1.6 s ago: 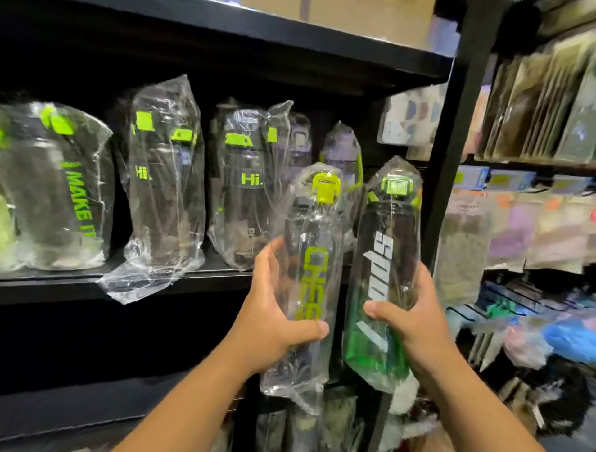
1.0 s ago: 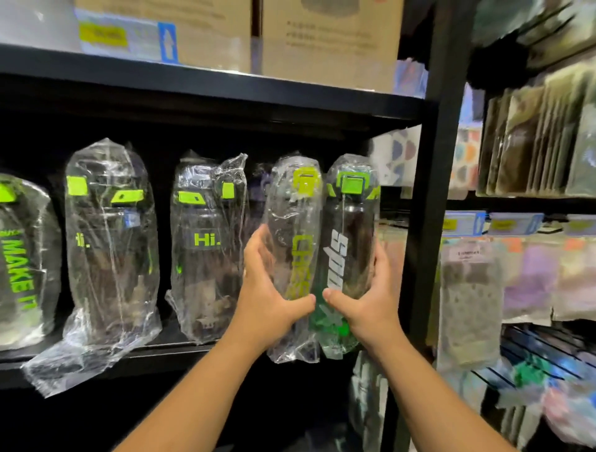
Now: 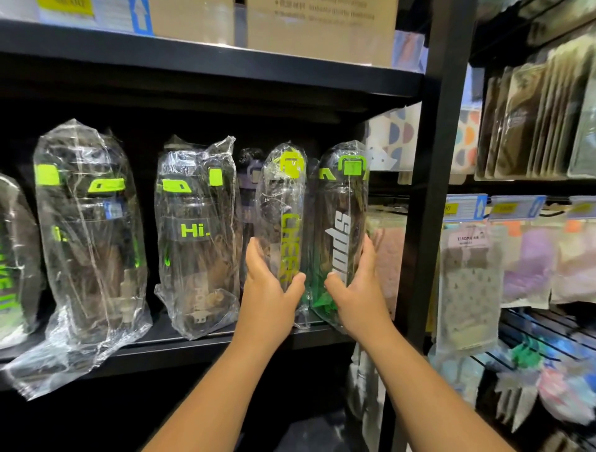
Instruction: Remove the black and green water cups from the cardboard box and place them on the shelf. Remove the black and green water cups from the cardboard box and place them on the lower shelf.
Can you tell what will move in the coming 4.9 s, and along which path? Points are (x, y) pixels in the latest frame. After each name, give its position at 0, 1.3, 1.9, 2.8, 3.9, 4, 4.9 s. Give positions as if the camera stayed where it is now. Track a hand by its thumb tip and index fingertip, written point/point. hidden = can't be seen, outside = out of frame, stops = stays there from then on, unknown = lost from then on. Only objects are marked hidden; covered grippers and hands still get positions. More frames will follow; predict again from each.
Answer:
left hand: (303, 272)/(252, 233) outside/(242, 398) outside unknown
right hand: (325, 272)/(361, 230) (310, 375)/(352, 321) outside unknown

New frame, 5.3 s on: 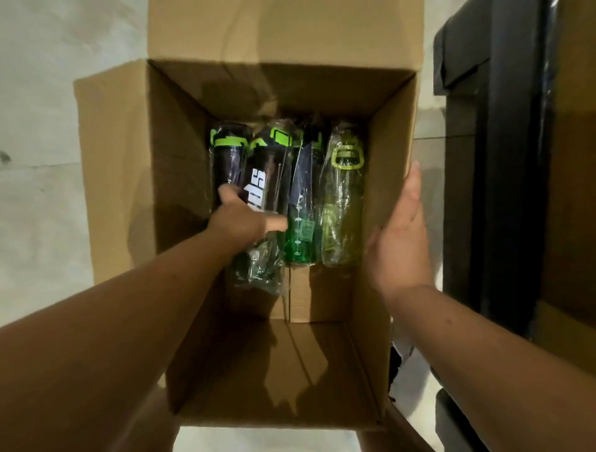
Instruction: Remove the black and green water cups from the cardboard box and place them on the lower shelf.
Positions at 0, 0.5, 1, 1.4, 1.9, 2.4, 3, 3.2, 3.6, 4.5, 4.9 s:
black and green sport bottle: (266, 200) (215, 286) (192, 266) (176, 247) (181, 236) (174, 214) hidden hidden hidden hidden hidden
translucent lime green bottle: (342, 196) (342, 196) (342, 196) (325, 196) (316, 201) (344, 217) hidden hidden hidden hidden hidden
left hand: (275, 228)/(240, 188) (244, 334)/(203, 246) (231, 295)/(180, 211) (218, 276)/(178, 199) (211, 269)/(181, 190) (225, 275)/(166, 190) unknown
right hand: (382, 235)/(422, 158) (389, 235)/(426, 160) (321, 244)/(330, 174) (289, 218)/(356, 185) (280, 222)/(344, 188) (298, 253)/(378, 177) unknown

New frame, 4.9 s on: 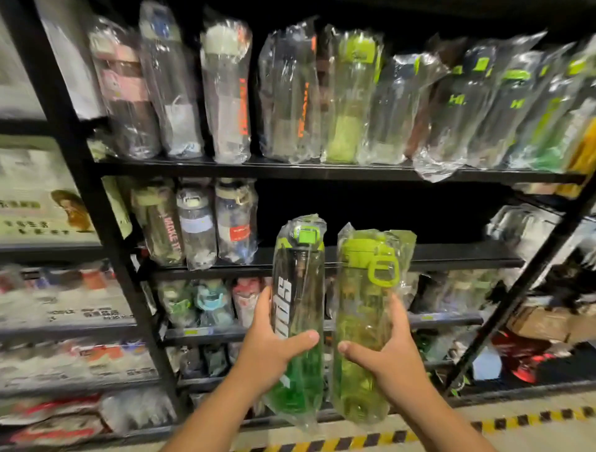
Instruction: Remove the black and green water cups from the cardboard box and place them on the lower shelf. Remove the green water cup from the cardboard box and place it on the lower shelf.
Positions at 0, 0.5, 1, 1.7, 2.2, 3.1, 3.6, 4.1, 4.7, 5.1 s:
black and green sport bottle: (298, 317) (302, 255) (301, 225) (288, 218) (283, 223) (283, 220) (284, 214) stops
translucent lime green bottle: (366, 324) (339, 260) (326, 231) (332, 227) (333, 224) (329, 221) stops
left hand: (321, 336)/(271, 276) (311, 268)/(280, 241) (314, 239)/(280, 217) (301, 235)/(281, 229) (292, 232)/(275, 228) (296, 240)/(275, 236) (300, 270)/(273, 258) (295, 287)/(276, 263) (293, 319)/(286, 294) (346, 399)/(354, 360)
right hand: (338, 343)/(390, 284) (323, 271)/(348, 233) (313, 240)/(329, 216) (317, 239)/(332, 222) (318, 239)/(322, 228) (314, 237)/(321, 235) (314, 235)/(327, 236) (327, 256)/(339, 244) (335, 327)/(364, 309) outside

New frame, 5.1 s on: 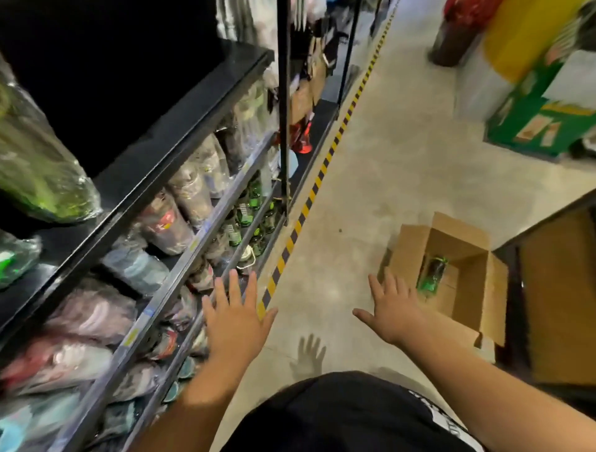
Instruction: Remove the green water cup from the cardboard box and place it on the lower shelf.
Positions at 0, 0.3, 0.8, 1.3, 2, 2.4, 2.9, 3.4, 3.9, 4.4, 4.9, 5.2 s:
black and green sport bottle: hidden (416, 268) (416, 268) (416, 268) (416, 268) (416, 268) (418, 268) (436, 276) (447, 257) (440, 254) (486, 232) (540, 192)
black and green sport bottle: (432, 275) (432, 275) (432, 275) (432, 275) (432, 275) (432, 275) (432, 275) (432, 275) (432, 275) (443, 275) (509, 244) (585, 184)
left hand: (275, 305)/(249, 271) (376, 302)/(358, 264) (525, 291)/(496, 257) (538, 239)/(517, 217) (475, 243)/(461, 229) (447, 269)/(440, 256) (430, 277)/(415, 260) (451, 272)/(429, 271) (465, 257)/(445, 251) (455, 257)/(439, 247) (510, 236)/(483, 222) (568, 199)/(549, 177)
right hand: (354, 306)/(373, 272) (449, 328)/(472, 303) (566, 327)/(586, 310) (576, 272)/outside (508, 267)/(517, 259) (469, 278)/(481, 266) (474, 284)/(478, 268) (476, 285)/(478, 268) (462, 284)/(463, 269) (438, 283)/(449, 281) (506, 251)/(516, 241) (589, 197)/outside

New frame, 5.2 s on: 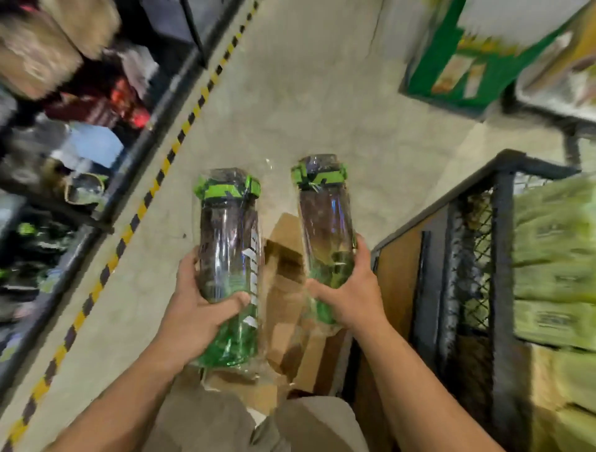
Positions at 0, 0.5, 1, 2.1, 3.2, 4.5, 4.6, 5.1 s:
black and green sport bottle: (228, 268) outside hidden hidden hidden hidden hidden hidden
black and green sport bottle: (327, 240) outside hidden hidden hidden hidden hidden hidden
left hand: (244, 297)/(214, 253) outside unknown
right hand: (304, 281)/(350, 231) outside unknown

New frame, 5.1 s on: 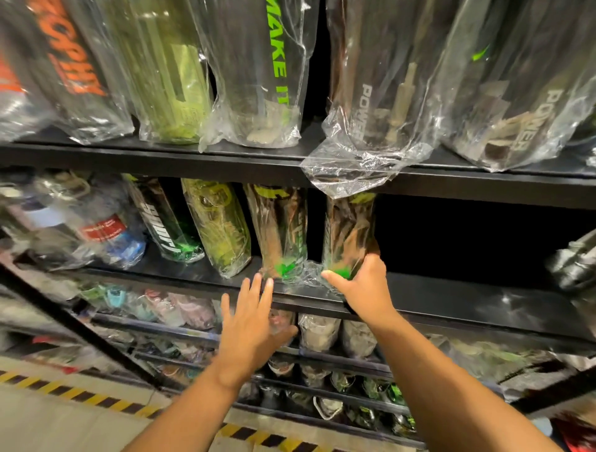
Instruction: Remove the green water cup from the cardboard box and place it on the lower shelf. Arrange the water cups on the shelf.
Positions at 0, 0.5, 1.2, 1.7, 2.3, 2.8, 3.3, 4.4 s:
clear TROPHY bottle with white lid: (14, 84) (14, 84) (14, 84) (14, 84) (14, 84) (14, 84) (14, 84) outside
smoky TROPHY bottle with black lid: (74, 65) (74, 65) (74, 65) (74, 65) (74, 65) (74, 65) (74, 65) outside
left hand: (298, 324)/(267, 275) (302, 334)/(270, 288) (211, 361)/(216, 306) outside/(50, 209) outside outside outside (16, 93)/outside
right hand: (322, 271)/(351, 267) (328, 333)/(362, 281) (302, 351)/(348, 315) (133, 328)/(252, 321) outside/(58, 235) outside/(18, 150) (7, 111)/(61, 89) (16, 101)/outside

